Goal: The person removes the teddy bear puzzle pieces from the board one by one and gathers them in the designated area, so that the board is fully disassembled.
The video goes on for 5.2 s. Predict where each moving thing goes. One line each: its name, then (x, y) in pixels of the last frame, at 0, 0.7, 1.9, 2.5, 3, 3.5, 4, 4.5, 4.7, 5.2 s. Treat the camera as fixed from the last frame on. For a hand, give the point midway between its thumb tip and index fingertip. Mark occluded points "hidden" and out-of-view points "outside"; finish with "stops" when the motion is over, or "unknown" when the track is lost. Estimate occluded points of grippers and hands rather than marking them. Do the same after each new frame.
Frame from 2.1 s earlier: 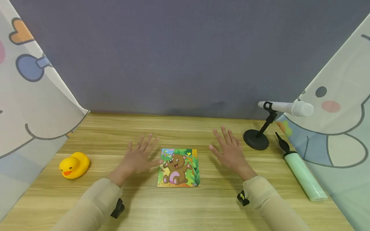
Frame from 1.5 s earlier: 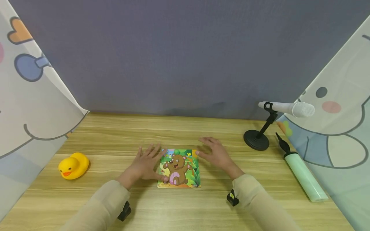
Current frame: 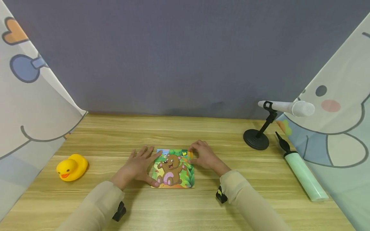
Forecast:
corner puzzle piece with yellow bird: (186, 155) (186, 154) (192, 155) (206, 155) stops
right hand: (187, 159) (186, 159) (194, 158) (208, 158) (209, 158) (209, 158) (204, 161) (191, 168) (186, 170) (185, 171)

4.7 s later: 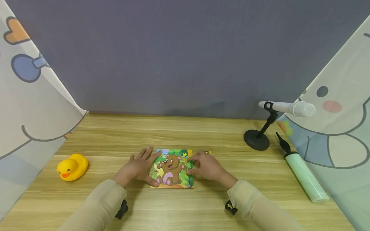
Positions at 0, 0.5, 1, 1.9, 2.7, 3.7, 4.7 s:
puzzle piece with bear paw and leaves: (186, 167) (186, 167) (186, 166) (185, 165) (187, 165) (200, 161) (225, 157)
right hand: (186, 170) (185, 171) (187, 171) (185, 175) (186, 171) (202, 164) (229, 161)

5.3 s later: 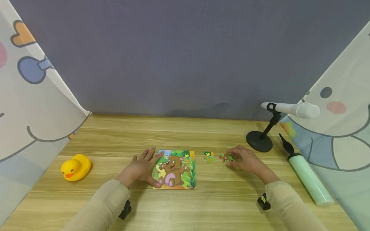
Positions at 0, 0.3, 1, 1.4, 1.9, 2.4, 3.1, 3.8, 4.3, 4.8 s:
green leafy corner puzzle piece: (189, 182) (189, 182) (189, 182) (189, 182) (189, 180) (189, 178) (189, 176) (202, 164) (222, 158) (237, 156)
right hand: (228, 161) (218, 163) (193, 174) (185, 181) (185, 182) (188, 185) (189, 181) (205, 169) (227, 161) (243, 159)

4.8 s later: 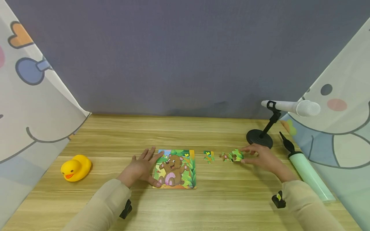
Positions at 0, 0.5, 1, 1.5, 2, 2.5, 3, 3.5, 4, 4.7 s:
right hand: (243, 158) (248, 160) (248, 160) (236, 158) (210, 158) (188, 160) (180, 163) (179, 163) stops

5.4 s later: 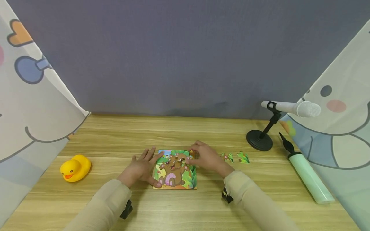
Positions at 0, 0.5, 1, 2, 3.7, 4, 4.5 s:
puzzle piece with bear forehead and ears: (182, 155) (197, 158) (211, 167) (211, 172) (214, 170) stops
right hand: (185, 159) (200, 162) (215, 171) (215, 175) (178, 169) stops

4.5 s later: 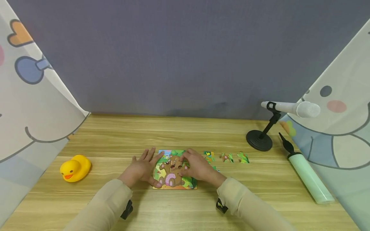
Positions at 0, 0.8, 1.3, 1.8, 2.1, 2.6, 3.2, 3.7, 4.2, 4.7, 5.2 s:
brown puzzle piece with bear mouth and chest: (176, 167) (178, 166) (200, 162) (219, 165) (228, 168) (232, 172) stops
right hand: (178, 172) (185, 167) (201, 165) (222, 167) (232, 171) (237, 178) (235, 175) (219, 171) (195, 175) (178, 182) (177, 183)

